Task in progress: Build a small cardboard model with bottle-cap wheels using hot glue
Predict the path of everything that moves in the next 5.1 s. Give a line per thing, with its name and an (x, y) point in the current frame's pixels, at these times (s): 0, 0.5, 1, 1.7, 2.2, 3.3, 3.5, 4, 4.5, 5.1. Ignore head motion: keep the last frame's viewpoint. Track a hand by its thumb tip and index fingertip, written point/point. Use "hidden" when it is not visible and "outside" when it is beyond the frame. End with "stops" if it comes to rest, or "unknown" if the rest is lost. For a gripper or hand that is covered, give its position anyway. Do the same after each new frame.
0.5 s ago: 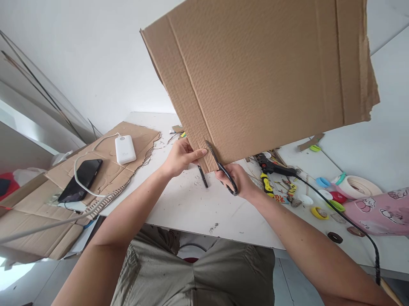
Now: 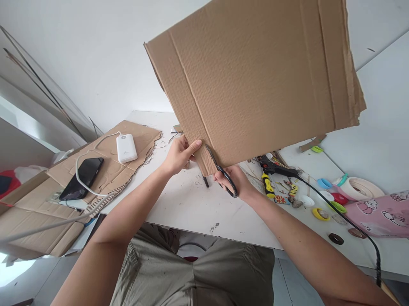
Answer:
large cardboard sheet: (254, 78) (266, 78) (259, 80) (251, 83) (256, 88) (246, 91) (245, 92) (235, 103) (235, 99) (255, 94)
black scissors: (221, 172) (221, 172) (221, 172) (230, 177) (228, 177) (225, 174) (226, 174) (222, 177) (221, 176) (222, 174)
left hand: (207, 139)/(195, 144) (209, 141)/(198, 147) (206, 137)/(195, 146) (199, 134)/(192, 146) (207, 142)/(195, 155) (205, 132)/(190, 151) (205, 131)/(190, 150) (197, 130)/(194, 147) (195, 129)/(193, 147) (204, 134)/(193, 154)

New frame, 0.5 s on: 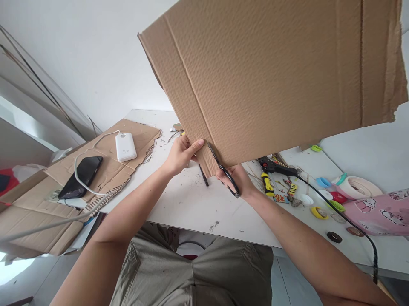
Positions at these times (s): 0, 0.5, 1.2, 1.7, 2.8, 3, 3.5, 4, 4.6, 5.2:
large cardboard sheet: (268, 75) (261, 77) (253, 81) (259, 85) (248, 88) (246, 90) (236, 101) (236, 97) (257, 91) (261, 95)
black scissors: (222, 171) (222, 171) (231, 175) (229, 176) (225, 173) (226, 173) (223, 176) stops
left hand: (210, 140)/(198, 146) (207, 136)/(196, 144) (200, 133)/(193, 145) (208, 140)/(195, 154) (205, 130)/(190, 149) (206, 129)/(190, 148) (197, 128)/(194, 146) (195, 128)/(193, 145) (204, 132)/(194, 152) (198, 127)/(186, 145)

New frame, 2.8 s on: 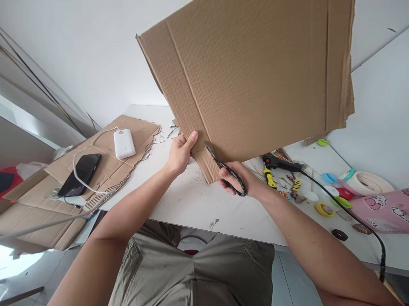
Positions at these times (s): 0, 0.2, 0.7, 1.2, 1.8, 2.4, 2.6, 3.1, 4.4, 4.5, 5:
large cardboard sheet: (251, 78) (248, 80) (237, 93) (238, 89) (260, 81) (265, 85) (270, 87) (257, 87) (256, 99) (254, 102) (265, 95)
left hand: (205, 125)/(189, 145) (205, 124)/(189, 144) (196, 124)/(193, 141) (194, 123)/(192, 141) (204, 127)/(193, 149) (197, 121)/(185, 141) (199, 122)/(185, 142) (196, 122)/(187, 141) (188, 123)/(187, 140) (194, 129)/(187, 146) (193, 130)/(192, 140)
right hand: (218, 169)/(223, 180) (212, 170)/(221, 180) (215, 167)/(217, 183) (213, 171)/(218, 181) (205, 167)/(223, 178) (203, 168)/(224, 181) (203, 168)/(225, 181) (203, 169)/(222, 178) (219, 164)/(216, 190) (215, 167)/(216, 188) (211, 168)/(213, 183)

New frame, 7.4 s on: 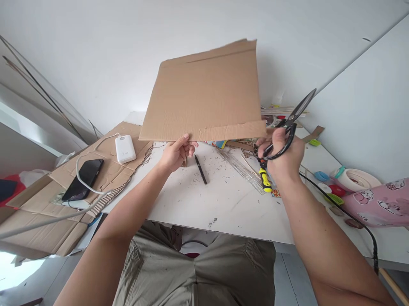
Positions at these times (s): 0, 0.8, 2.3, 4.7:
large cardboard sheet: (206, 95) (181, 95) (190, 92) (123, 129)
black scissors: (286, 129) (213, 163) (223, 164) (241, 155)
left hand: (191, 132)/(186, 145) (202, 139)/(198, 159) (208, 144)/(203, 162) (137, 121)/(140, 131)
right hand: (271, 124)/(258, 137) (213, 164)/(209, 175) (208, 159)/(213, 173) (221, 151)/(228, 152)

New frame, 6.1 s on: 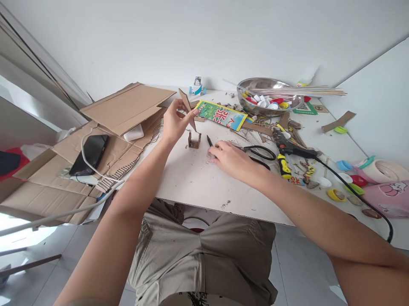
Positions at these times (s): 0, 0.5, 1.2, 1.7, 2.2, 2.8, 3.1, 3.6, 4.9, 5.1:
cardboard strip: (187, 109) (192, 106) (207, 117) (207, 118) (207, 118) (207, 117) (208, 118) (224, 101) (219, 140) (219, 140)
black pen: (210, 143) hidden hidden (236, 146) stops
small cardboard model frame: (194, 141) (194, 141) (198, 142) (204, 141) (204, 141) (205, 140) (205, 140) (205, 138) (207, 142) (207, 143)
left hand: (199, 107)/(183, 107) (205, 108)/(190, 108) (192, 148)/(189, 141) (197, 148)/(193, 142) (200, 147)/(198, 140) (201, 146)/(197, 140) (201, 146)/(198, 140) (199, 147)/(202, 131) (204, 143)/(205, 138) (205, 134)/(203, 129)
right hand: (216, 155)/(208, 156) (192, 127)/(192, 125) (203, 127)/(202, 129) (204, 128)/(209, 131) (204, 130)/(206, 132) (201, 134)/(199, 131) (202, 134)/(199, 131) (212, 120)/(209, 120) (246, 113)/(249, 119) (247, 107)/(250, 110)

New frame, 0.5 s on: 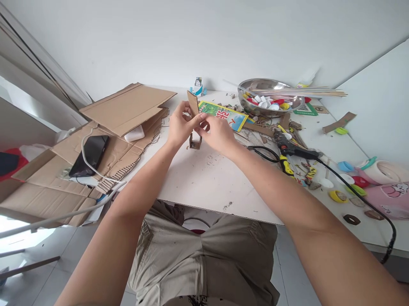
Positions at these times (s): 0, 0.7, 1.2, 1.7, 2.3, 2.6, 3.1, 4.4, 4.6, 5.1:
cardboard strip: (194, 106) (208, 117) (209, 118) (208, 119) (208, 118) (209, 118) (225, 102) (220, 141) stops
small cardboard model frame: (196, 142) (200, 143) (205, 142) (205, 141) (206, 141) (206, 141) (207, 139) (208, 142) stops
short wooden stick: hidden hidden hidden hidden hidden hidden hidden hidden (257, 101) (232, 132)
left hand: (207, 108)/(191, 108) (193, 148)/(190, 142) (198, 148)/(194, 142) (201, 147)/(199, 141) (202, 147)/(198, 141) (202, 147)/(199, 141) (201, 148)/(203, 132) (205, 143)/(206, 139) (206, 134)/(205, 129) (236, 136)/(229, 132)
right hand: (193, 127)/(193, 125) (204, 128)/(203, 130) (206, 128)/(210, 131) (205, 130)/(208, 133) (202, 135)/(200, 131) (203, 134)/(200, 132) (213, 120)/(210, 121) (247, 114)/(250, 120) (248, 107)/(251, 110) (220, 133)/(225, 139)

